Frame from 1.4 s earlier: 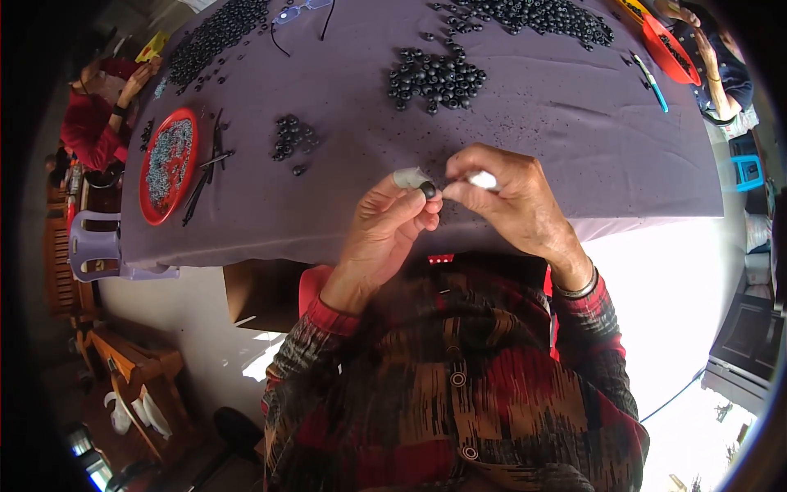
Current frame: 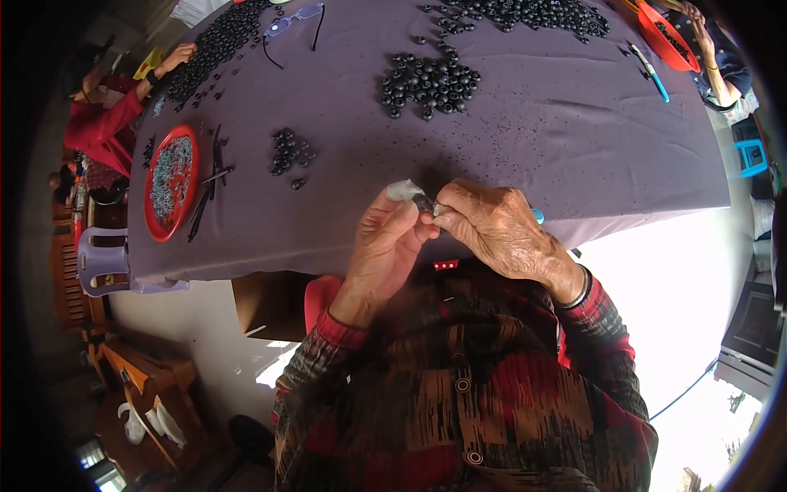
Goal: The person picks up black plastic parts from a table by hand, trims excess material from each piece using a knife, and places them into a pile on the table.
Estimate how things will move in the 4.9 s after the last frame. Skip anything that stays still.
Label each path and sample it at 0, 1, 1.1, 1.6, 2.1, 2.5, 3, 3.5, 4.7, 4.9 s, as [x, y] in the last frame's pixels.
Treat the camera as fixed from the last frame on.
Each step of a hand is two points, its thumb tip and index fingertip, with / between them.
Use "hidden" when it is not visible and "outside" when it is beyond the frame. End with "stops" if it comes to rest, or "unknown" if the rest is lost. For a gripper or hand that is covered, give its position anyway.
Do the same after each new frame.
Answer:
craft knife with blue handle and white wrap: [482, 212] [487, 205] [470, 181] [478, 213] [473, 215] [454, 120] [395, 107] [454, 142] [479, 202] [484, 198]
small black plastic part: [423, 203] [432, 204] [428, 207] [431, 215] [444, 221] [296, 185] hidden hidden hidden hidden
small black plastic part: hidden hidden hidden hidden hidden hidden hidden [428, 148] [435, 217] [436, 221]
left hand: [407, 203]/[415, 188] [422, 211]/[433, 199] [416, 209]/[425, 198] [426, 215]/[434, 188] [435, 219]/[438, 188] [315, 199]/[309, 190] [305, 171]/[295, 164] [404, 165]/[407, 154] [423, 214]/[434, 200] [429, 218]/[436, 197]
right hand: [442, 218]/[452, 213] [443, 207]/[452, 209] [458, 189]/[468, 190] [436, 217]/[436, 213] [434, 199]/[436, 211] [437, 132]/[440, 125] [395, 115]/[396, 104] [440, 153]/[433, 137] [438, 228]/[433, 211] [443, 221]/[437, 214]

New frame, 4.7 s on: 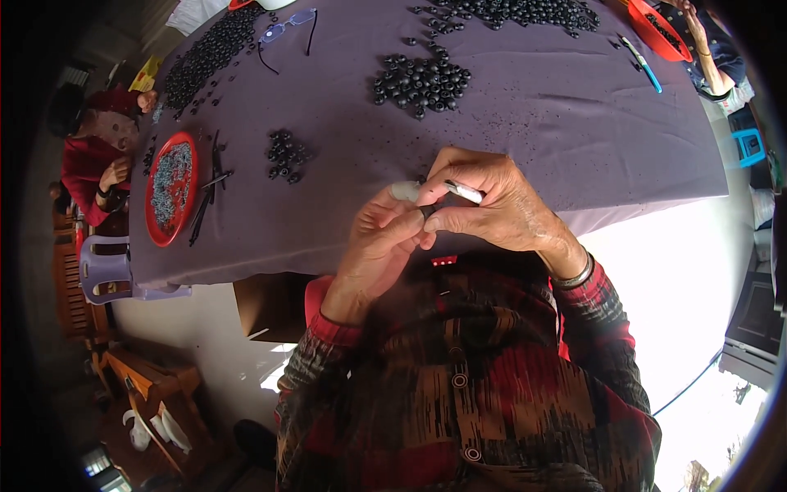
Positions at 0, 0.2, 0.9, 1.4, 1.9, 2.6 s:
small black plastic part: [428, 212] [430, 216] [428, 212] [432, 215] [426, 212] [413, 202]
left hand: [417, 209]/[427, 196] [422, 213]/[428, 192] [420, 213]/[421, 187] [421, 211]/[425, 189] [418, 212]/[419, 187] [401, 204]/[408, 194]
right hand: [432, 223]/[426, 205] [435, 215]/[430, 209] [430, 217]/[428, 211] [431, 206]/[429, 207] [431, 219]/[425, 208] [446, 201]/[440, 196]

